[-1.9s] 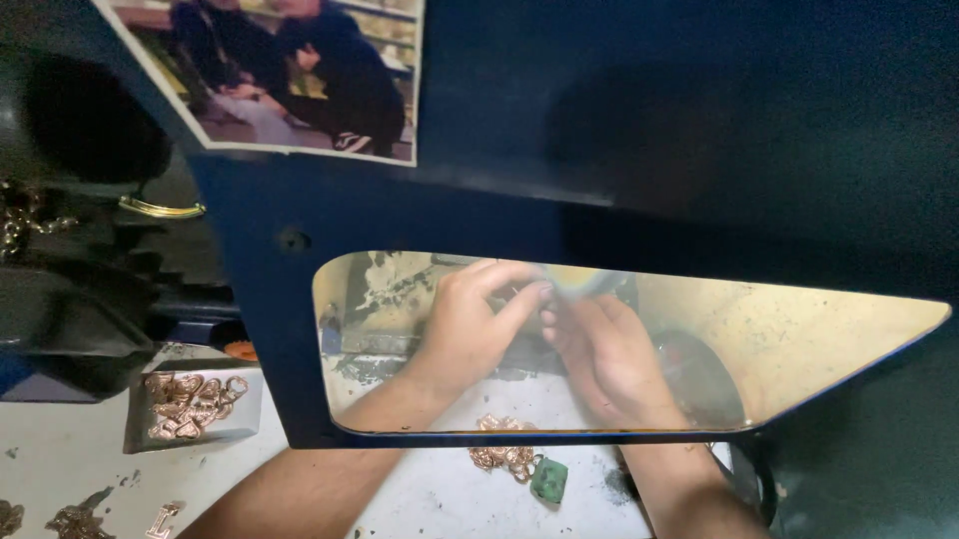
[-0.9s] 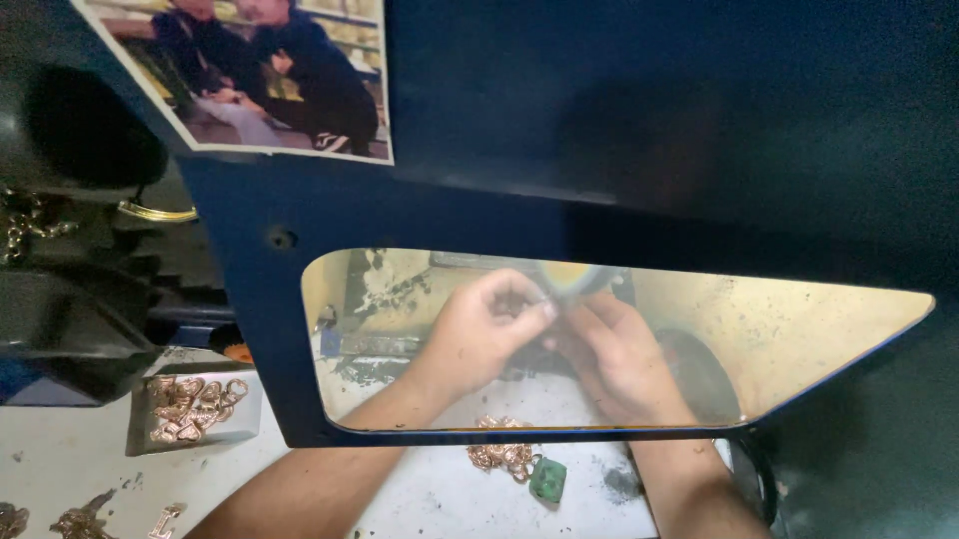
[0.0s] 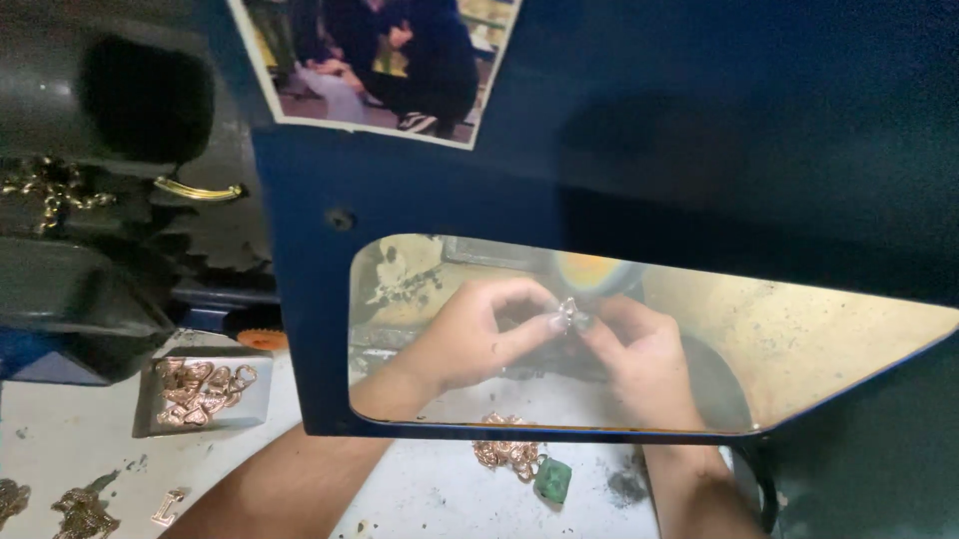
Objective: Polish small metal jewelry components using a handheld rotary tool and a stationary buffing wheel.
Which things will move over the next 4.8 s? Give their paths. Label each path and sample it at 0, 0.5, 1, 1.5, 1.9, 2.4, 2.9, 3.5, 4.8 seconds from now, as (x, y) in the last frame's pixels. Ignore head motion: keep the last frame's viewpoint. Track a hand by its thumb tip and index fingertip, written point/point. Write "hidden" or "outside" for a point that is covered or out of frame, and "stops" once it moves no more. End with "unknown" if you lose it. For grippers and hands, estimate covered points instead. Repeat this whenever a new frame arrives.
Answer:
small rose-gold jewelry piece: (569, 316) (571, 297) (574, 306) (567, 292) (577, 316) (565, 285) stops
left hand: (564, 321)/(569, 312) (569, 296)/(574, 295) (566, 315)/(569, 300) (570, 291)/(571, 284) (568, 330)/(571, 315) (563, 288)/(567, 282) (558, 283)/(565, 296) (565, 289)/(571, 287) (565, 287)/(574, 294)
right hand: (565, 321)/(573, 319) (578, 295)/(582, 304) (571, 332)/(566, 325) (577, 299)/(574, 299) (570, 332)/(580, 320) (568, 301)/(579, 312) (563, 296)/(566, 301) (567, 297)/(579, 304) (588, 293)/(573, 292)

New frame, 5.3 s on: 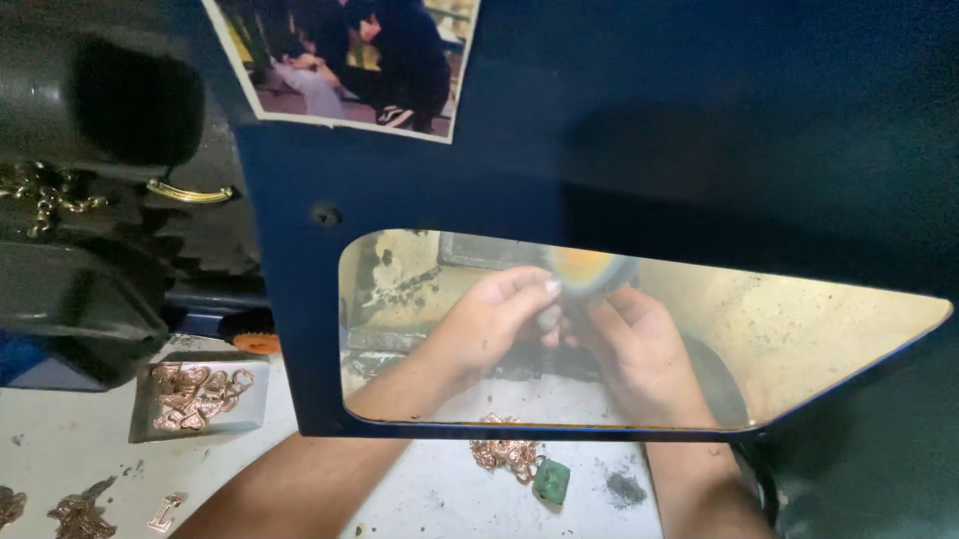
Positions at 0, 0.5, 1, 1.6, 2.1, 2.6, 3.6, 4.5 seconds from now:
small rose-gold jewelry piece: (560, 290) (559, 316) (561, 324) (562, 331) (552, 306) (550, 276) (559, 315) (569, 304)
left hand: (557, 283)/(574, 293) (547, 305)/(561, 311) (554, 327)/(559, 329) (555, 319)/(571, 302) (551, 296)/(555, 283) (551, 279)/(549, 261) (555, 310)/(555, 292) (557, 304)/(558, 300)
right hand: (578, 300)/(568, 303) (565, 336)/(571, 324) (586, 318)/(573, 323) (561, 322)/(551, 321) (560, 316)/(555, 301) (576, 299)/(572, 303) (552, 319)/(547, 322) (577, 307)/(583, 323)

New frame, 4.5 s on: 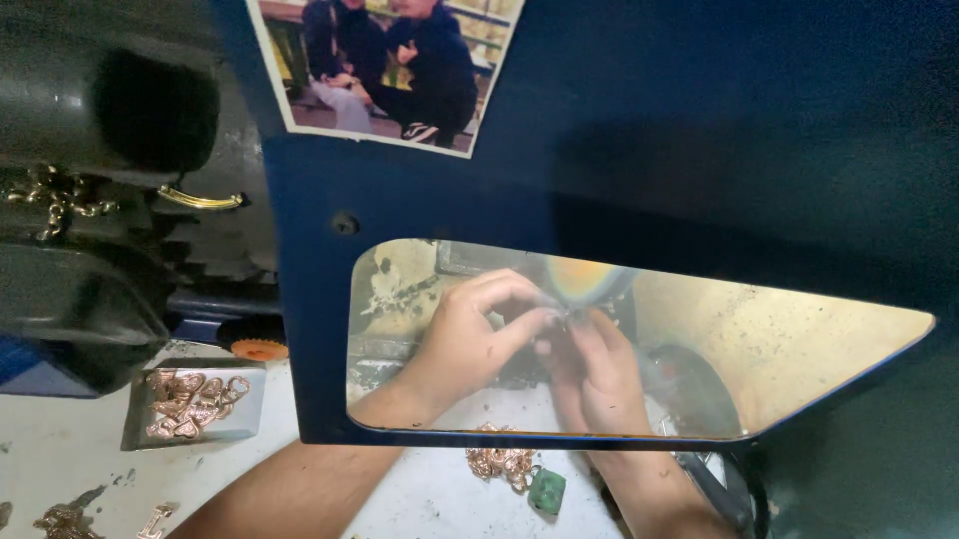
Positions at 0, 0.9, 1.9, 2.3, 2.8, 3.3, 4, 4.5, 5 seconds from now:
small rose-gold jewelry piece: (563, 313) (573, 322) (559, 329) (567, 334) (565, 307) (562, 303) (566, 303) (575, 322) (526, 375)
left hand: (552, 313)/(553, 309) (558, 329)/(559, 315) (550, 330)/(556, 314) (557, 333)/(566, 325) (553, 308)/(556, 304) (548, 304)/(552, 298) (548, 315)/(559, 298) (546, 333)/(564, 322) (510, 289)/(485, 305)
right hand: (571, 317)/(577, 333) (573, 326)/(565, 319) (558, 333)/(553, 316) (560, 339)/(559, 328) (566, 303)/(568, 308) (565, 295)/(571, 314) (570, 304)/(558, 295) (576, 335)/(563, 323) (537, 377)/(523, 370)

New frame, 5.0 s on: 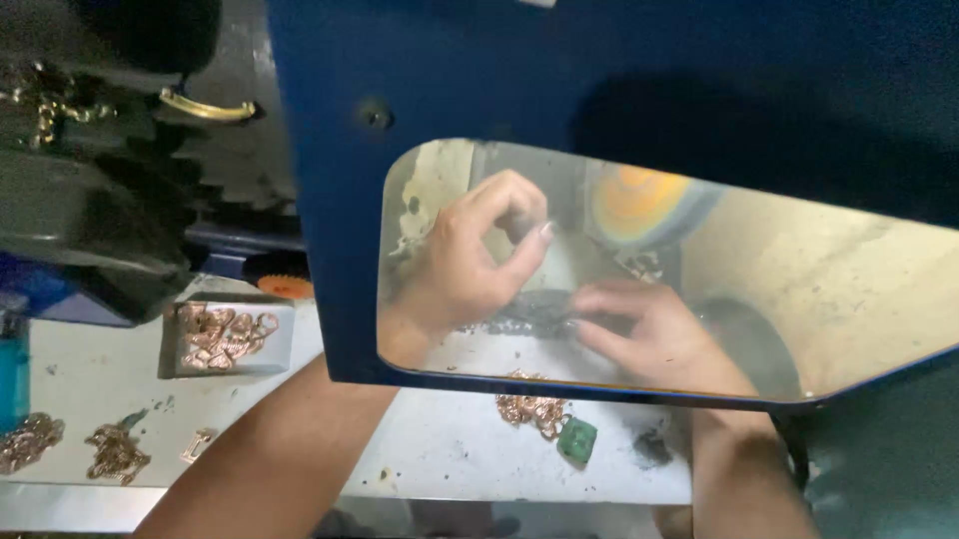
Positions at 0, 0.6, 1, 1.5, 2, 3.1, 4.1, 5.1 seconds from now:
small rose-gold jewelry piece: (563, 320) (541, 339) stops
small rose-gold jewelry piece: hidden hidden (535, 416) (590, 284) (592, 267) (582, 266) (599, 254) (601, 253)
left hand: (554, 224)/(525, 242) (517, 224)/(541, 229) (518, 240)/(556, 248) (585, 300)/(598, 252) (577, 272)/(582, 243) (572, 263)/(592, 245) (581, 260)/(591, 247) (594, 257)/(600, 251)
right hand: (574, 323)/(559, 315) (572, 352)/(556, 346) (544, 413)/(538, 401) (592, 292)/(596, 269) (603, 264)/(604, 262) (584, 267)/(580, 265) (602, 266)/(606, 269) (609, 249)/(615, 266)

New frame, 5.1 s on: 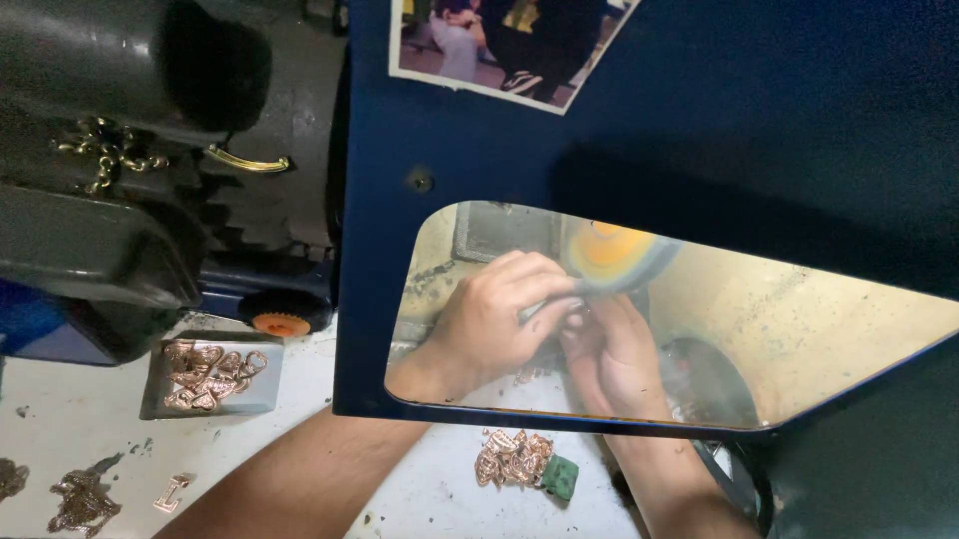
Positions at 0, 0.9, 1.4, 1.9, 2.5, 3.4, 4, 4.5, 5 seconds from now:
small rose-gold jewelry piece: (581, 295) (582, 306) (569, 318) (574, 300) (583, 292) (601, 307) (596, 303) (578, 299) (577, 309)
left hand: (576, 298)/(582, 292) (567, 306)/(577, 300) (559, 313)/(581, 297) (562, 295)/(566, 282) (572, 296)/(580, 291) (579, 320)/(600, 311) (583, 314)/(584, 307) (569, 305)/(565, 298) (570, 311)/(580, 300)
right hand: (587, 292)/(593, 307) (584, 304)/(582, 305) (563, 317)/(566, 323) (578, 304)/(573, 312) (589, 291)/(599, 310) (601, 319)/(589, 309) (592, 315)/(594, 312) (566, 327)/(577, 297) (573, 317)/(571, 312)

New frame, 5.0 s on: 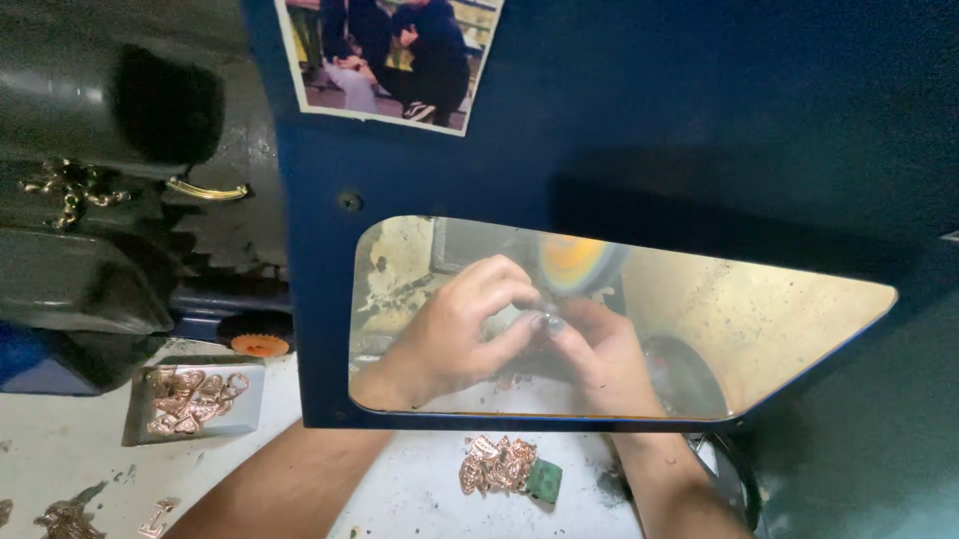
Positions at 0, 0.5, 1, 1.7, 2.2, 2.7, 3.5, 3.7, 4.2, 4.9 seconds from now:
small rose-gold jewelry piece: (547, 314) (546, 302) (543, 292) (544, 295) (542, 315) (543, 306) (543, 310) (550, 301) (540, 284) (544, 292)
left hand: (536, 316)/(545, 306) (542, 303)/(537, 292) (538, 295)/(533, 286) (537, 293)/(536, 288) (534, 317)/(547, 300) (531, 308)/(537, 298) (533, 301)/(544, 294) (535, 297)/(545, 290) (535, 279)/(540, 278) (540, 295)/(540, 287)
right hand: (545, 322)/(545, 318) (557, 297)/(561, 305) (556, 302)/(562, 303) (555, 308)/(571, 327) (537, 322)/(541, 341) (544, 317)/(541, 324) (539, 327)/(541, 316) (559, 310)/(552, 314) (555, 293)/(552, 299) (547, 301)/(547, 304)

